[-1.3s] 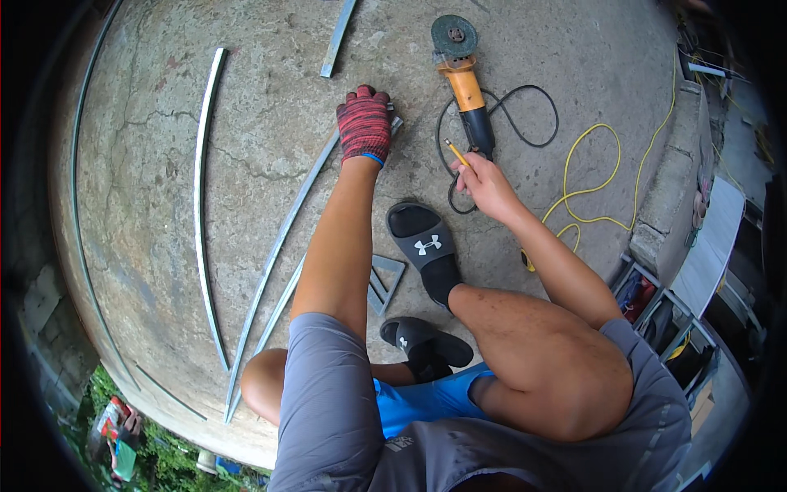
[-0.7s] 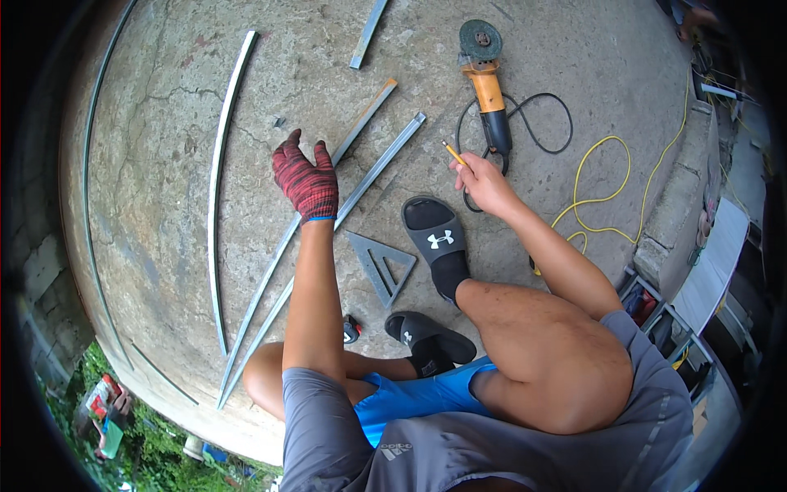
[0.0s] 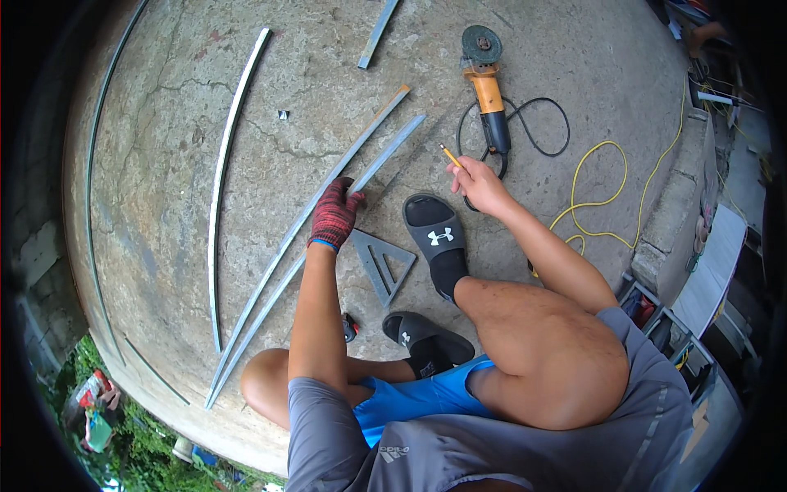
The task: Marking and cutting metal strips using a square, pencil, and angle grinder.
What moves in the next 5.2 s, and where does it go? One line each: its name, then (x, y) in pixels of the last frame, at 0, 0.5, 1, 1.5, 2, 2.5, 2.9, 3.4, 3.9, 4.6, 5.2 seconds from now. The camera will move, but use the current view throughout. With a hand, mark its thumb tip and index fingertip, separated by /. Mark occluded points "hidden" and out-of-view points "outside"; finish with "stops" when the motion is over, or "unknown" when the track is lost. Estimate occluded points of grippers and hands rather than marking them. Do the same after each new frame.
yellow pencil: (454, 159) (456, 162) (473, 149) (477, 143) (461, 170) (454, 172) (451, 174) (441, 174) (445, 177) (452, 181) (452, 181)
triangular metal speed square: (385, 263) (385, 263) (385, 263) (385, 263) (385, 263) (385, 263) (385, 258) (377, 241) (371, 194) (362, 160) (364, 154)
long metal strip with rusty tip: (294, 230) (298, 225) (282, 253) (278, 266) (285, 256) (285, 250) (289, 242) (289, 242) (289, 242) (300, 256) (296, 244)
long plain metal strip: (301, 261) (307, 261) (307, 261) (307, 261) (307, 261) (307, 261) (307, 261) (307, 261) (307, 261) (308, 281) (310, 276)
left hand: (358, 195)/(347, 183) (357, 204)/(347, 190) (334, 198)/(315, 187) (312, 220)/(305, 215) (307, 235)/(292, 230) (329, 223)/(316, 216) (377, 255)/(356, 256) (366, 217)/(365, 212) (356, 179)/(354, 166) (360, 200)/(339, 185) (363, 186)/(339, 160)
right hand: (454, 168)/(448, 170) (458, 170)/(452, 172) (470, 160)/(465, 162) (472, 153)/(468, 154) (463, 176)/(466, 170) (457, 181)/(462, 174) (455, 185)/(460, 173) (435, 177)/(441, 173) (425, 179)/(417, 175) (403, 145)/(403, 138) (399, 144)/(403, 135)

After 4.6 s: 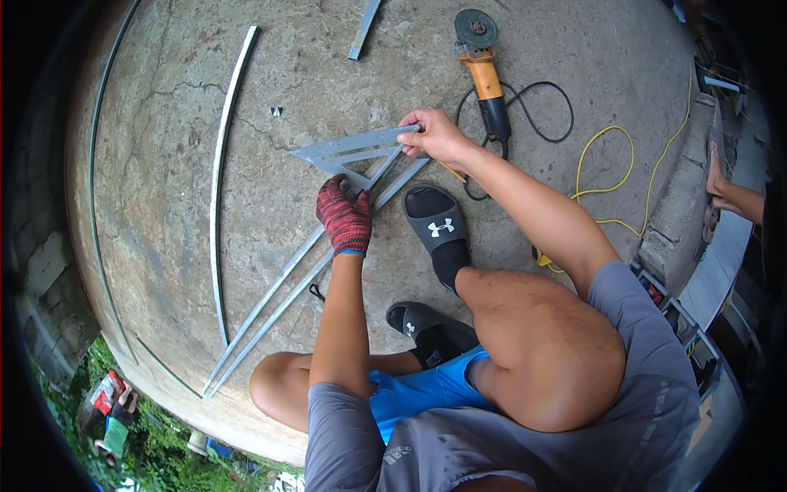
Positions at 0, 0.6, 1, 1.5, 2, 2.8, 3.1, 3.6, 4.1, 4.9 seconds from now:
yellow pencil: (453, 171) (453, 171) (453, 171) (453, 171) (445, 167) (409, 106) (404, 107) (415, 103) (401, 121) (400, 122)
triangular metal speed square: (358, 154) (360, 147) (347, 138) (344, 140) stops
left hand: (361, 192)/(338, 178) (362, 178)/(336, 153) (365, 172)/(354, 162) (365, 168)/(361, 157) (363, 167)/(362, 160) stops
right hand: (401, 135)/(401, 128) (397, 134)/(402, 125) (411, 129)/(420, 110) (404, 125)/(408, 121) (448, 174)/(450, 161) (406, 108)/(406, 105) (402, 110)/(402, 106) (414, 109)/(414, 108) (409, 126)/(408, 120) (403, 130)/(404, 123)

